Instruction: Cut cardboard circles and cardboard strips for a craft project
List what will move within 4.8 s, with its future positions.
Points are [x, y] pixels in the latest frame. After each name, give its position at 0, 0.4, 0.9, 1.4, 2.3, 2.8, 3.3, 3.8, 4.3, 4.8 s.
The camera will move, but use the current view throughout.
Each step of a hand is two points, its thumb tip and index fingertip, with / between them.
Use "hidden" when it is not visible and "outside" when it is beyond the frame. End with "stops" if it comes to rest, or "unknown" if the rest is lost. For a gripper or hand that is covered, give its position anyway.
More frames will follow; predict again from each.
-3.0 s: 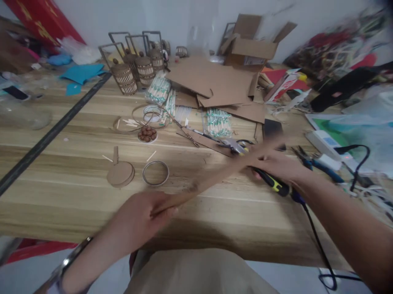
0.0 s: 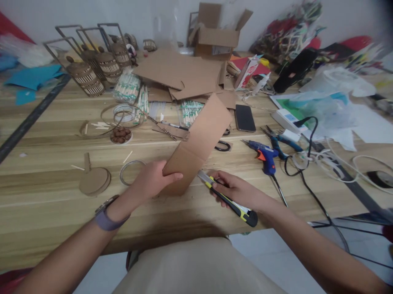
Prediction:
yellow and black utility knife: [228, 200] [244, 203] [211, 194] [211, 194] [208, 200] [208, 203] [207, 212] [210, 208] [212, 202] [185, 170]
rectangular cardboard piece: [197, 145] [191, 149] [196, 151] [198, 156] [197, 156] [197, 156] [197, 156] [182, 138] [176, 141] [176, 141]
thin cardboard strip: hidden hidden hidden hidden hidden hidden hidden [200, 163] [205, 142] [205, 152]
left hand: [181, 174]/[172, 173] [181, 172]/[174, 169] [188, 168]/[181, 164] [191, 169]/[199, 159] [198, 172]/[206, 162] [198, 172]/[206, 162] [200, 181]/[205, 160] [179, 162]/[189, 147] [194, 199]/[200, 193] [200, 181]/[202, 192]
right hand: [207, 185]/[210, 184] [225, 185]/[224, 188] [208, 198]/[208, 190] [209, 196]/[205, 188] [206, 204]/[202, 193] [205, 205]/[202, 195] [203, 213]/[198, 202] [206, 166]/[199, 161] [215, 144]/[209, 140] [206, 146]/[199, 143]

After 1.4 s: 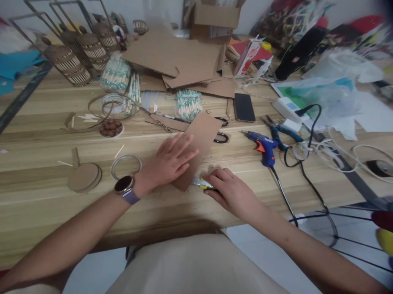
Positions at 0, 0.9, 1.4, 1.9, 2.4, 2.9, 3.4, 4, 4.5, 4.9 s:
yellow and black utility knife: [209, 187] [205, 194] [205, 197] [204, 206] [207, 201] [209, 196] [179, 164] stops
rectangular cardboard piece: [194, 149] [193, 149] [194, 149] [194, 149] [177, 130] [171, 133] stops
thin cardboard strip: hidden hidden hidden hidden [197, 156] [201, 134] [201, 144] [156, 135] [155, 137] [152, 135]
left hand: [187, 163]/[196, 152] [195, 165]/[203, 155] [195, 165]/[203, 155] [197, 174]/[202, 152] [174, 155]/[185, 140] [190, 193]/[197, 187] [196, 175]/[198, 186] [169, 155]/[174, 157] [170, 155]/[170, 158] [175, 156]/[169, 164]
right hand: [206, 189]/[202, 182] [203, 198]/[199, 187] [202, 199]/[199, 189] [200, 207]/[195, 196] [203, 159]/[196, 154] [212, 135]/[205, 132] [201, 137]/[194, 134] [179, 170]/[173, 170] [176, 169]/[173, 171] [179, 170]/[174, 173]

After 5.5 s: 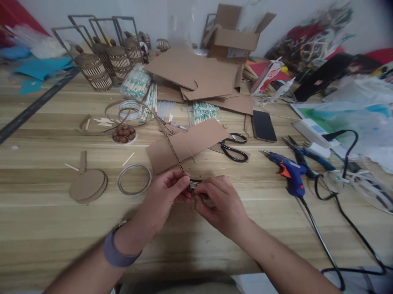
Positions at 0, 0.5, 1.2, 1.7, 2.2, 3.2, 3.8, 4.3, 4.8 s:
thin cardboard strip: [172, 149] [183, 152] [186, 155] [192, 157] [191, 158] [201, 157] [204, 155] stops
left hand: [197, 177]/[188, 181] [198, 179]/[194, 177] [197, 183]/[190, 177] [201, 194]/[193, 192] [199, 192]/[196, 193] [191, 194]/[193, 201] [201, 195]/[197, 189] [194, 188]/[203, 191] [194, 188]/[203, 189]
right hand: [198, 192]/[194, 198] [196, 193]/[194, 198] [203, 189]/[201, 195] [200, 189]/[200, 195] [202, 187]/[200, 195] [203, 191]/[200, 197] [204, 189]/[203, 195] [202, 188]/[198, 195] [206, 184]/[205, 192]

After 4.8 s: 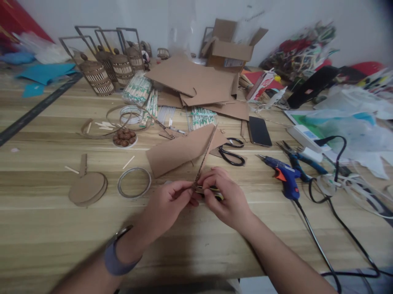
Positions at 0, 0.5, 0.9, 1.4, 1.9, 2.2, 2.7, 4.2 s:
thin cardboard strip: [204, 158] [203, 158] [198, 158] [197, 159] [194, 160] [195, 162] [196, 163] [191, 164]
right hand: [205, 187]/[204, 194] [199, 188]/[195, 188] [199, 189]/[194, 191] [205, 182]/[202, 186] [197, 189]/[193, 191] [203, 185]/[199, 189] [204, 183]/[201, 187] [198, 193]/[193, 197]

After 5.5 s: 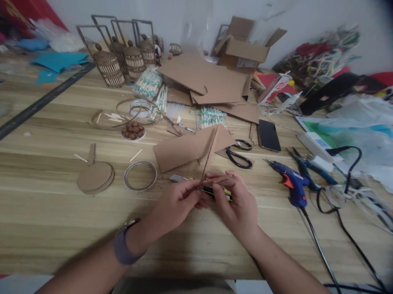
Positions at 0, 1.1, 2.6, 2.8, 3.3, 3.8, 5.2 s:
thin cardboard strip: [206, 167] [202, 167] [205, 172] [201, 171] [205, 174] [201, 175] [200, 178]
left hand: [209, 192]/[216, 192] [209, 185]/[213, 185] [207, 189]/[214, 187] [206, 184]/[212, 183] [208, 191]/[214, 189] [207, 187]/[214, 186] [208, 186]/[214, 187]
right hand: [214, 185]/[209, 187] [205, 189]/[202, 191] [215, 185]/[210, 187] [206, 188]/[204, 188] [216, 184]/[210, 186] [206, 188]/[204, 188] [207, 188]/[204, 188]

